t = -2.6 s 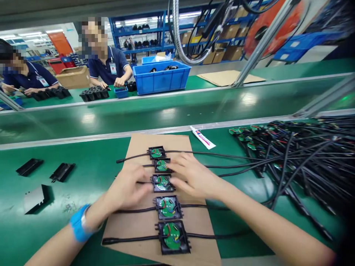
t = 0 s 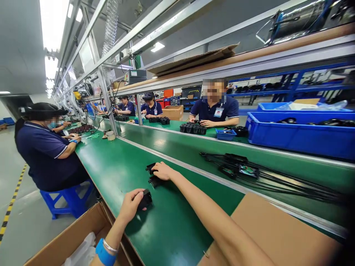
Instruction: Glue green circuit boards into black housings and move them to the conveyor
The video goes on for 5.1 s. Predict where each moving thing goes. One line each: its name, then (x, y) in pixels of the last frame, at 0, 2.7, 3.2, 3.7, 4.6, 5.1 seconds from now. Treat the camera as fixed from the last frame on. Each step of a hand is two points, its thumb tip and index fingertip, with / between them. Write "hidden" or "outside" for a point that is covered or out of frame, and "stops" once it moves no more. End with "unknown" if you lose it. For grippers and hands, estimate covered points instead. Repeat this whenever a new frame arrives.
black plastic housing: (151, 168) hidden hidden (308, 253) outside outside
black plastic housing: (155, 180) hidden hidden outside outside outside
black plastic housing: (144, 199) hidden hidden outside outside outside
white foam wrapper: hidden outside (116, 249) (161, 220) (189, 222) (209, 235)
white foam wrapper: hidden hidden hidden (153, 212) (173, 206) (183, 201)
white foam wrapper: hidden hidden hidden (153, 184) (171, 182) (171, 182)
left hand: (143, 191)/(147, 192) outside/(102, 263) unknown

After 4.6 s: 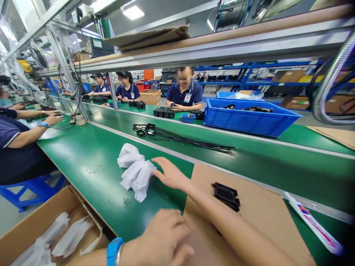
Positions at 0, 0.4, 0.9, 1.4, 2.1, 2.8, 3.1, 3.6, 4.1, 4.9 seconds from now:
white foam wrapper: (143, 183) (158, 189) (161, 167) (170, 169) (179, 172) (176, 172) (172, 180) (152, 146) (142, 128) (98, 102)
white foam wrapper: (132, 174) (143, 170) (143, 172) (144, 172) (141, 174) (135, 172) (136, 155) (132, 145) (128, 136) (99, 114)
white foam wrapper: (129, 155) (129, 155) (129, 155) (129, 155) (129, 155) (129, 155) (129, 155) (129, 155) (113, 163) (115, 144)
black plastic housing: hidden hidden hidden hidden hidden hidden (131, 186) (140, 189) stops
left hand: (191, 252)/(192, 229) (129, 175)/(132, 175) (152, 199)/(149, 176) (155, 205)/(157, 191) (137, 184)/(135, 175) (130, 187)/(121, 179) (140, 192)/(125, 173) (134, 176)/(128, 164) (107, 187)/(114, 182) (123, 171)/(118, 165)
right hand: (155, 172)/(152, 166) (169, 179)/(163, 176) (174, 157)/(177, 159) unknown

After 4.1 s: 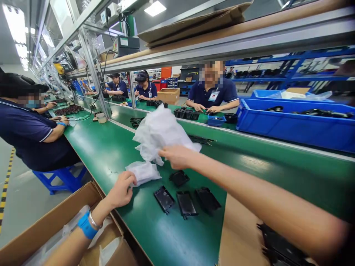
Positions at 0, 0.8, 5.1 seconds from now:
white foam wrapper: (169, 133) (131, 104) hidden
white foam wrapper: (153, 140) (131, 117) hidden
white foam wrapper: (143, 173) (159, 156) hidden
left hand: (129, 192)/(137, 188) (145, 178)/(140, 170) unknown
right hand: (166, 161)/(161, 161) (144, 80)/(143, 85) unknown

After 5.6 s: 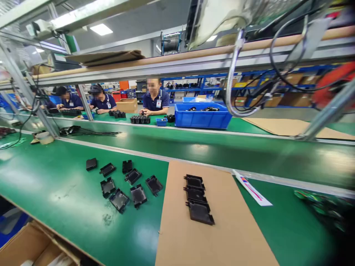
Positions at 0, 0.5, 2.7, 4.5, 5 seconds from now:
black plastic housing: (154, 185) (153, 184) hidden (191, 225) (191, 225)
black plastic housing: (138, 195) (144, 192) hidden (197, 255) (197, 255)
green circuit board with black cables: hidden hidden hidden (187, 142) (182, 152)

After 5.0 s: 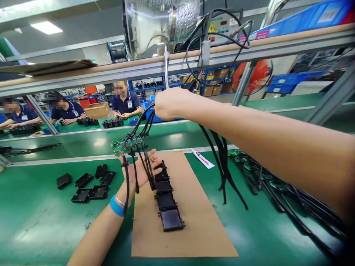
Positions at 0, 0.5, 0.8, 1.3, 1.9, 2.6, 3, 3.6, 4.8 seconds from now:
green circuit board with black cables: (141, 145) (147, 141) (154, 146) (163, 168) (161, 163) stops
green circuit board with black cables: (135, 146) (139, 142) (155, 156) (167, 185) (169, 190) (168, 188) (163, 174) (161, 171) (161, 171)
green circuit board with black cables: (129, 147) (132, 143) (159, 167) (172, 197) (172, 198) (172, 198) (172, 198) (173, 199) (165, 184)
green circuit board with black cables: (123, 146) (126, 144) (165, 182) (178, 210) (175, 208) (175, 208) (175, 208) (175, 208) hidden
green circuit board with black cables: (117, 146) (120, 144) (177, 201) (182, 211) (171, 189) stops
left hand: (123, 154)/(154, 152) (139, 182)/(149, 169) (135, 203)/(137, 188) (146, 224)/(150, 204) (143, 168)/(143, 170) (156, 188)/(157, 186) (150, 173)/(149, 176) (158, 202)/(158, 203) (158, 213)/(161, 217)

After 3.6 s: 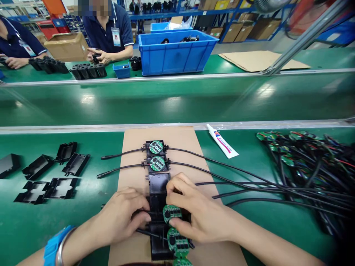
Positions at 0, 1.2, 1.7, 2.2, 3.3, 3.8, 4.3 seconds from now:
green circuit board with black cables: (172, 214) (160, 184) stops
green circuit board with black cables: (178, 241) hidden (166, 211) stops
green circuit board with black cables: (183, 262) (183, 262) (183, 262) outside (167, 245) (170, 251) outside
white glue tube: (222, 142) (222, 142) (222, 142) (222, 142) (222, 142) (221, 140) (169, 148)
left hand: (147, 215)/(148, 215) (147, 235)/(151, 240) (138, 205)/(135, 211) outside (132, 233)/(131, 236) (137, 227)/(138, 231) (180, 179)/(177, 168)
right hand: (175, 219)/(173, 215) (184, 258)/(190, 258) (185, 203)/(180, 201) (201, 239)/(200, 248) (192, 226)/(194, 235) (223, 149)/(227, 148) (198, 160)/(189, 165)

